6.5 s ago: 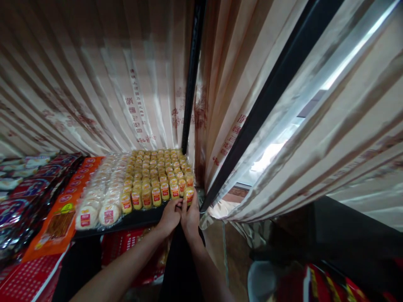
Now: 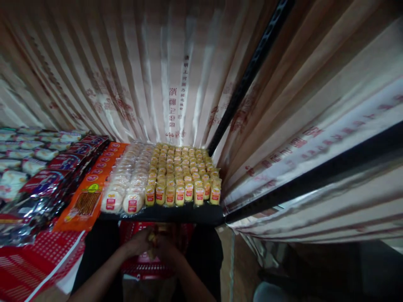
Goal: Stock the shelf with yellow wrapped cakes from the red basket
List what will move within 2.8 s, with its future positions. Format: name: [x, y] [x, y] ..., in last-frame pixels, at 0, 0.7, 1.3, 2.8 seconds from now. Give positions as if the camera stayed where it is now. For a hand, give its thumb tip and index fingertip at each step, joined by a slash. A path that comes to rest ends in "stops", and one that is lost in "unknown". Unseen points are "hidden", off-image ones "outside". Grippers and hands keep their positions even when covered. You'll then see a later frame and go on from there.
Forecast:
yellow wrapped cake: [152, 239] [176, 229] [207, 204] [210, 198]
left hand: [149, 246]/[158, 235] [178, 237]/[180, 218] [203, 211]/[203, 211] [206, 198]/[206, 194]

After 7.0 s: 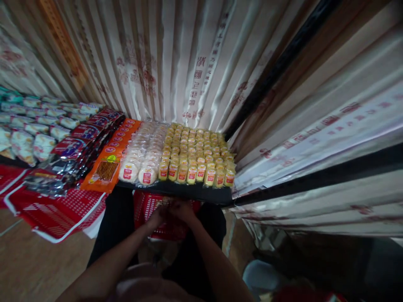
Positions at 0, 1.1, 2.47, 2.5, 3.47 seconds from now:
yellow wrapped cake: hidden [186, 203] [201, 179] stops
left hand: [170, 216]/[169, 213] [185, 203]/[183, 197] [204, 179]/[207, 175] [204, 179]/[206, 175] [200, 192]/[202, 187]
right hand: [174, 210]/[172, 210] [198, 203]/[191, 200] [207, 193]/[206, 186] [207, 193]/[205, 186] [204, 193]/[203, 185]

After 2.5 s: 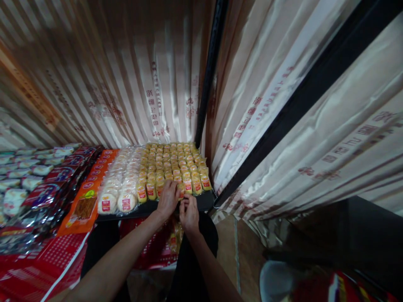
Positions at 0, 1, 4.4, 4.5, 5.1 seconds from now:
left hand: [178, 189]/[180, 185] [177, 203]/[181, 198] [163, 243]/[164, 239] [164, 243]/[164, 239] [160, 238]/[159, 232]
right hand: [185, 203]/[182, 197] [182, 203]/[180, 196] [158, 233]/[163, 228] [159, 232]/[163, 227] [158, 218]/[160, 217]

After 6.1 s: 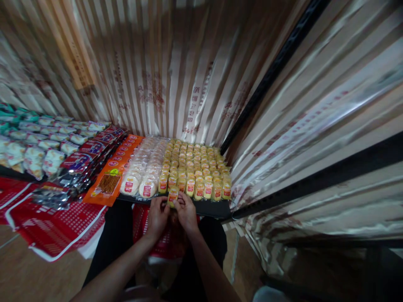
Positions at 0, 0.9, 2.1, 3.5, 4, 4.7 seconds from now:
yellow wrapped cake: [172, 199] [171, 189] [172, 186] [173, 181] stops
left hand: [168, 204]/[168, 200] [168, 197]/[167, 196] [169, 193]/[170, 196] [171, 191]/[170, 182] [168, 193]/[165, 180] [168, 187]/[169, 176]
right hand: [176, 201]/[176, 193] [176, 195]/[176, 190] [176, 187]/[180, 176] [174, 182]/[181, 173] [172, 183]/[175, 174] [170, 180]/[174, 170]

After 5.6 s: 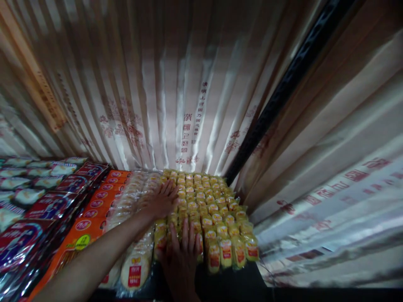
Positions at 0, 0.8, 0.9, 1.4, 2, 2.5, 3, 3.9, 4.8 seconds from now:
left hand: [178, 199]/[179, 187] [177, 182]/[177, 173] [176, 180]/[176, 172] [177, 182]/[176, 175] [182, 181]/[182, 173] [185, 184]/[185, 177] [191, 186]/[190, 179] [165, 191]/[162, 181] [194, 223]/[192, 207]

